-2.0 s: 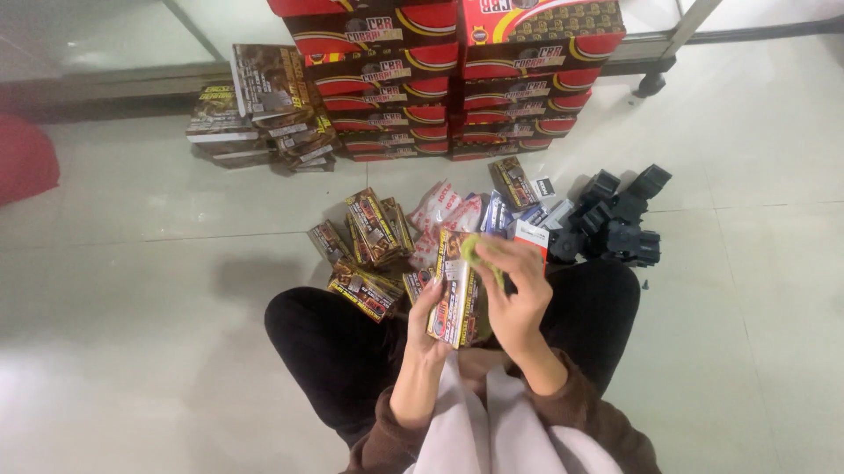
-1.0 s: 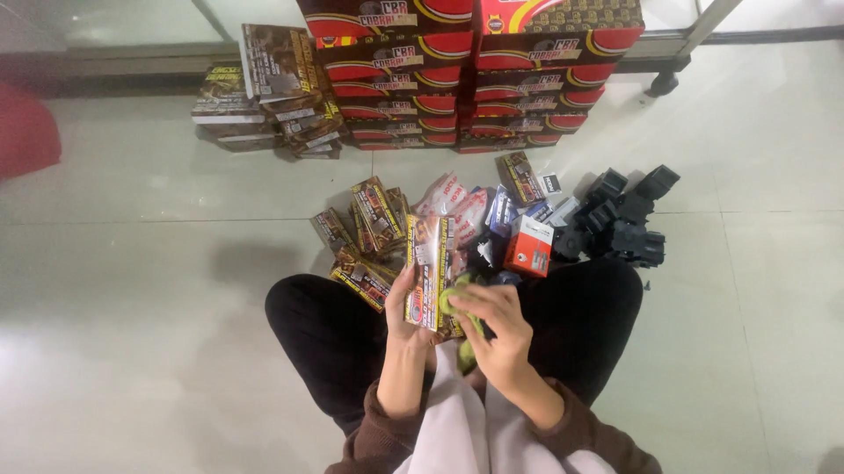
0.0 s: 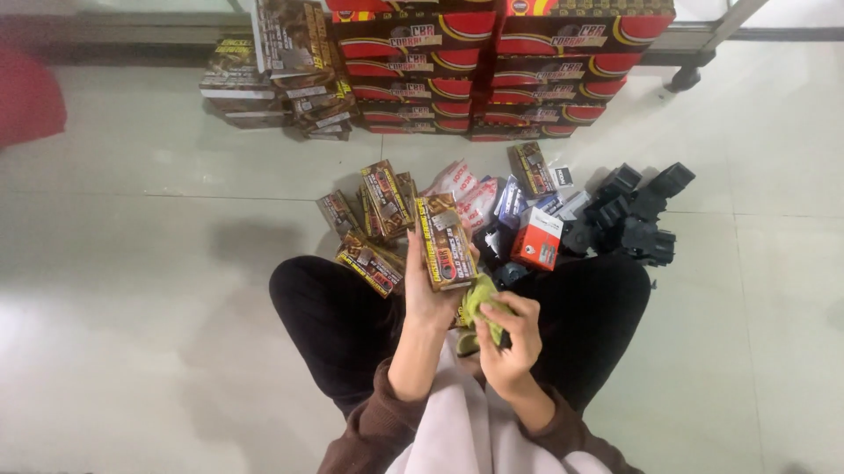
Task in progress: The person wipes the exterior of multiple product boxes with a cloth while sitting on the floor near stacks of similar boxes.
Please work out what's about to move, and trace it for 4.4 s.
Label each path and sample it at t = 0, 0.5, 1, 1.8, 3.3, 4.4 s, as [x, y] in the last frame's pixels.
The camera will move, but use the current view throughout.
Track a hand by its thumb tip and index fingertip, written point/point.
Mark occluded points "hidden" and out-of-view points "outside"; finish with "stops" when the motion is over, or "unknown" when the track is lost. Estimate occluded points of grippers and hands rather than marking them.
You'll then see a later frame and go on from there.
brown and yellow product box: [444, 242] [454, 248] [462, 252] [460, 255] [463, 271] [465, 283]
green cloth: [481, 311] [482, 289] [489, 297] [481, 297] [469, 312] [484, 248]
left hand: [412, 230]/[437, 208] [425, 240]/[418, 224] [437, 242]/[443, 219] [452, 248]/[446, 209] [456, 260]/[452, 223] [456, 267]/[453, 220]
right hand: [480, 317]/[487, 309] [464, 302]/[456, 304] [461, 316]/[453, 316] [482, 323]/[469, 314] [470, 322]/[459, 304] [469, 280]/[465, 268]

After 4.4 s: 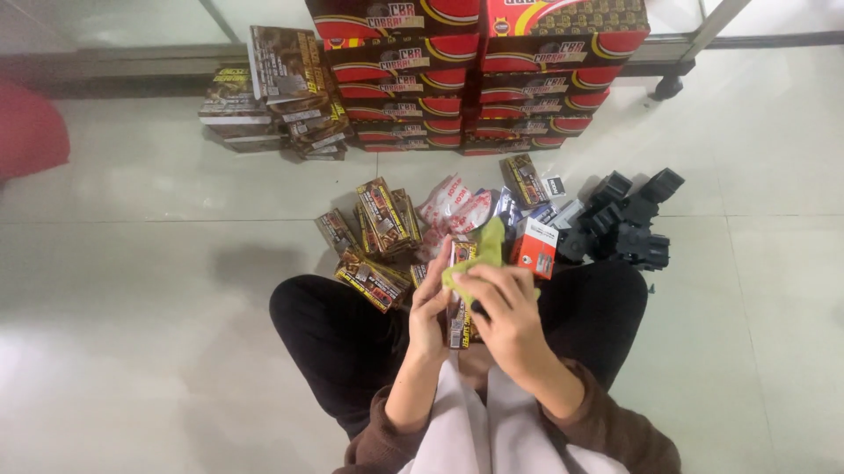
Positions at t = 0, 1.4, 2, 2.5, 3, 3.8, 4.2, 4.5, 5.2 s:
brown and yellow product box: [462, 296] [471, 313] [471, 317] [446, 315] [432, 277] [432, 281] [444, 266] [451, 277] [460, 284]
green cloth: [477, 261] [482, 280] [510, 276] [472, 279] [490, 326] [478, 303] [482, 329] [471, 352] [469, 312]
left hand: [452, 280]/[447, 235] [473, 337]/[481, 289] [446, 349]/[500, 308] [395, 292]/[448, 250] [386, 252]/[426, 241] [390, 256]/[428, 257] [413, 249]/[446, 244] [443, 250]/[446, 236] [436, 264]/[460, 225]
right hand: [464, 293]/[460, 282] [492, 288]/[474, 294] [511, 256]/[501, 251] [478, 292]/[469, 285] [498, 321]/[500, 309] [473, 315]/[474, 308] [496, 318]/[504, 307] [486, 338]/[493, 330] [472, 331]/[452, 328]

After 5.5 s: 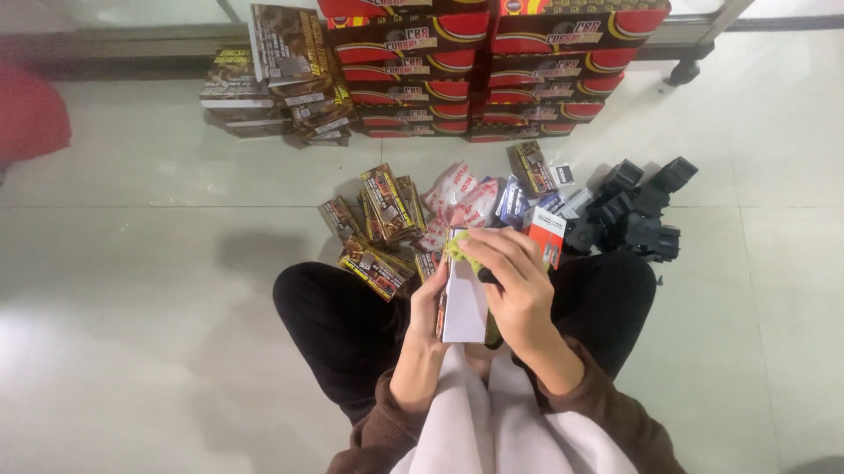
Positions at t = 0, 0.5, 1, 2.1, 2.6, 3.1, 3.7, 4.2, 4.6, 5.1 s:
brown and yellow product box: [463, 288] [470, 282] [471, 282] [454, 271] [453, 275] [448, 278] [467, 289] [462, 281] [467, 294] [458, 283]
green cloth: [464, 253] [484, 320] [477, 299] [475, 314] [483, 316] [474, 324] [482, 299] [470, 312] [483, 269] [471, 274]
left hand: [441, 258]/[470, 256] [444, 263]/[463, 217] [449, 266]/[485, 251] [427, 246]/[438, 207] [427, 249]/[435, 210] [421, 255]/[432, 210] [441, 260]/[469, 256] [429, 250]/[439, 216] [446, 258]/[452, 221] [437, 259]/[447, 217]
right hand: [475, 249]/[462, 242] [470, 335]/[459, 312] [454, 306]/[440, 299] [469, 335]/[457, 319] [448, 353]/[448, 330] [466, 336]/[462, 322] [474, 283]/[455, 275] [456, 318]/[437, 315] [498, 264]/[480, 256] [487, 266]/[471, 261]

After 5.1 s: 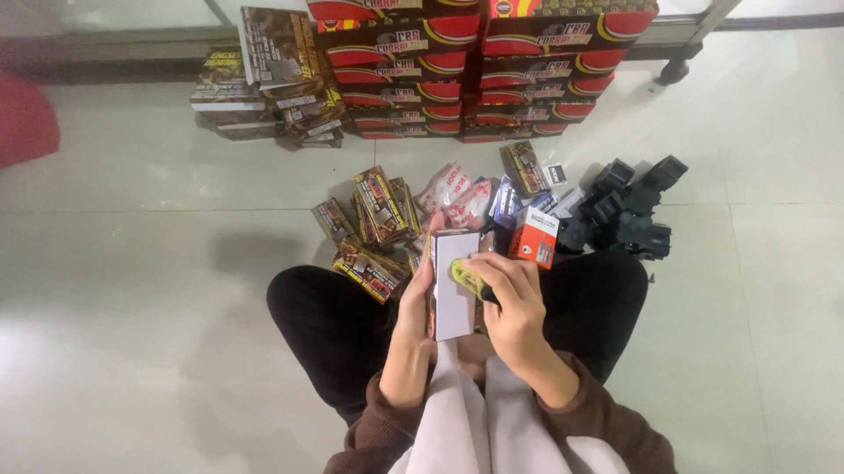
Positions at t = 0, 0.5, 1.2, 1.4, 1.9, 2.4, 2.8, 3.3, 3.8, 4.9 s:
brown and yellow product box: [454, 286] [460, 289] [469, 281] [470, 275] [476, 279] [511, 296] [480, 285] [472, 282] [471, 279] hidden
green cloth: [467, 276] [464, 280] [460, 334] [494, 335] [514, 332] [536, 360] [523, 363] [518, 354] [511, 305] [525, 318]
left hand: [432, 262]/[441, 219] [435, 265]/[438, 245] [448, 253]/[464, 225] [446, 250]/[484, 241] [449, 254]/[479, 245] [493, 272]/[475, 252] [506, 316]/[483, 285] [513, 329]/[484, 301] [522, 321]/[510, 296] [518, 166]/[493, 149]
right hand: [482, 268]/[466, 263] [463, 283]/[451, 270] [470, 332]/[456, 330] [513, 339]/[486, 333] [505, 339]/[495, 338] [517, 341]/[522, 308] [497, 307]/[494, 306] [488, 292]/[491, 298] [519, 270]/[520, 264] [536, 178]/[538, 181]

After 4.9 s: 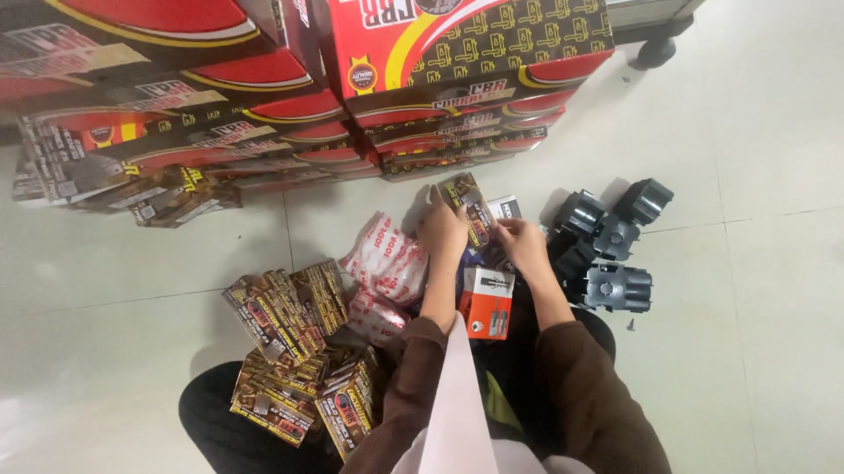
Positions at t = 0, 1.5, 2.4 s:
green cloth: [500, 402] [500, 402] [434, 464]
brown and yellow product box: [470, 211] [406, 456] outside
left hand: [466, 210]/[432, 189] [398, 454]/[382, 401] outside/[370, 423]
right hand: [489, 225]/[493, 223] [479, 428]/[508, 401] outside

